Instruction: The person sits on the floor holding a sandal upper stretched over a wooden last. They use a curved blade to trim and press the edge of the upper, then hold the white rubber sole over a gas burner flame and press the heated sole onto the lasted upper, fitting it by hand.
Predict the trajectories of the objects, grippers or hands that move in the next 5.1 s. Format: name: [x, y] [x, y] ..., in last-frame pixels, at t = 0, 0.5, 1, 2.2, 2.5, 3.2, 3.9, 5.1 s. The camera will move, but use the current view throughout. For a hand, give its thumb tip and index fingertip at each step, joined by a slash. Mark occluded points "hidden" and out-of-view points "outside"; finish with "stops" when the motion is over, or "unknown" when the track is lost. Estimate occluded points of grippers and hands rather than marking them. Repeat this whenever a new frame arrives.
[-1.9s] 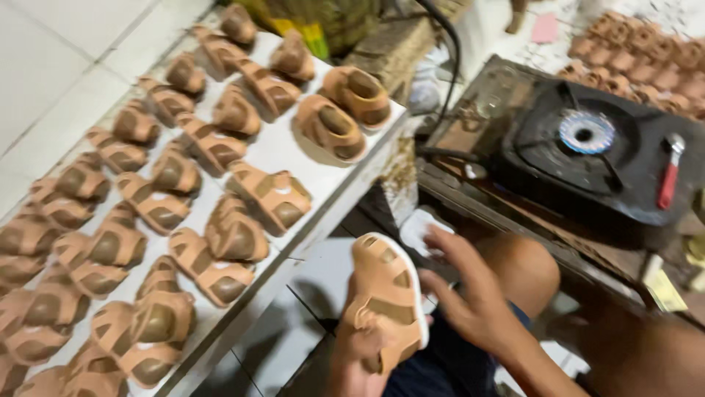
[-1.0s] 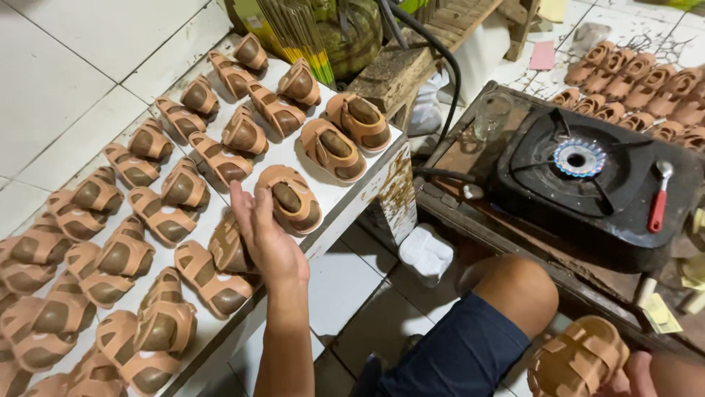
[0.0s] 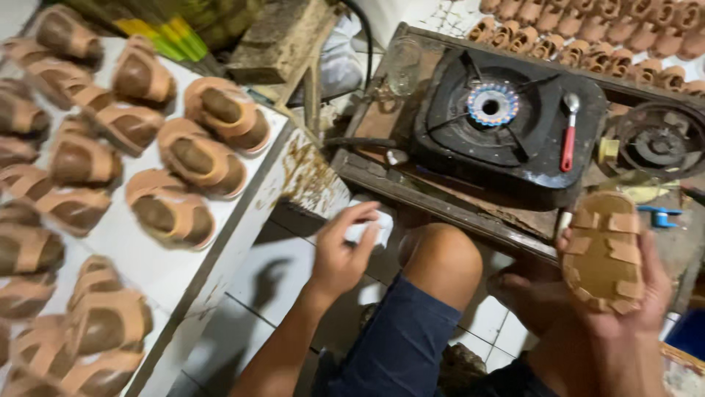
tan sandal upper on wooden last: [604, 254] [609, 234] [585, 227] [575, 237] [561, 230] [561, 236] [497, 54] [481, 57]
white rubber sole: hidden [373, 233] [373, 233] [509, 74] [503, 83] [496, 79] [433, 99] [411, 98]
left hand: [373, 228]/[371, 206] [386, 215]/[358, 201] [371, 255]/[383, 222] [528, 86]/[525, 28] [518, 99]/[502, 38] [495, 102]/[480, 48] [423, 71]/[419, 59] [381, 68]/[392, 57]
right hand: [648, 235]/[600, 216] [651, 225]/[595, 204] [629, 215]/[582, 192] [618, 222]/[566, 203] [604, 218]/[560, 198] [601, 223]/[555, 210] [486, 48]/[504, 31] [458, 48]/[481, 45]

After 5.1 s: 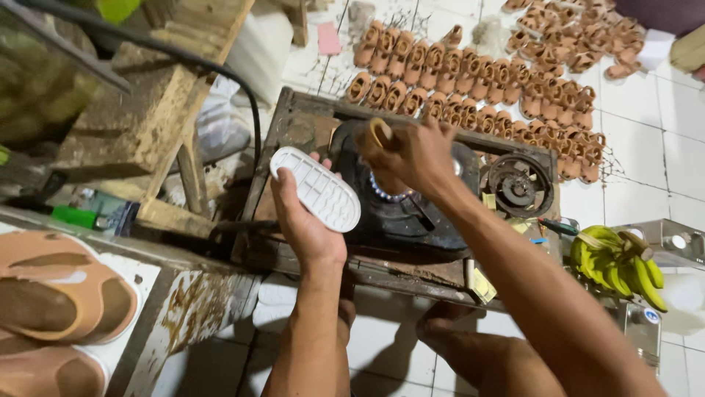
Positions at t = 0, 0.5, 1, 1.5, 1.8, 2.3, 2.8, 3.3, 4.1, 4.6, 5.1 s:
tan sandal upper on wooden last: [382, 152] [414, 217] outside outside outside outside outside outside outside outside outside
white rubber sole: [316, 190] [322, 195] outside outside outside outside outside outside outside outside outside
left hand: [279, 173]/[288, 152] [274, 175]/[306, 148] [423, 369]/[465, 332] outside outside outside outside outside outside outside outside
right hand: [357, 143]/[378, 135] [407, 199]/[408, 194] outside/[491, 370] outside outside outside outside outside outside outside outside

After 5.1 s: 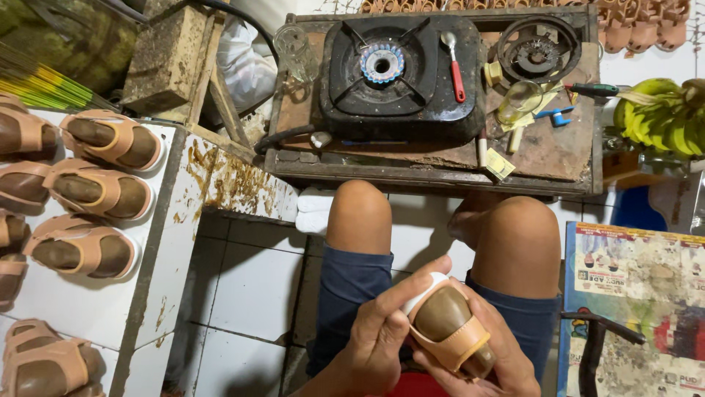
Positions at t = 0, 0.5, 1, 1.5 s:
tan sandal upper on wooden last: [451, 329] [453, 363] [502, 355] [458, 391]
white rubber sole: [424, 290] [443, 311] [471, 317] [446, 344]
left hand: [401, 318]/[431, 279] [414, 291]/[445, 289] [431, 370]/[466, 306] [428, 342]/[464, 334]
right hand: [421, 352]/[474, 295] [467, 372]/[458, 353] outside/[466, 384] [476, 395]/[480, 349]

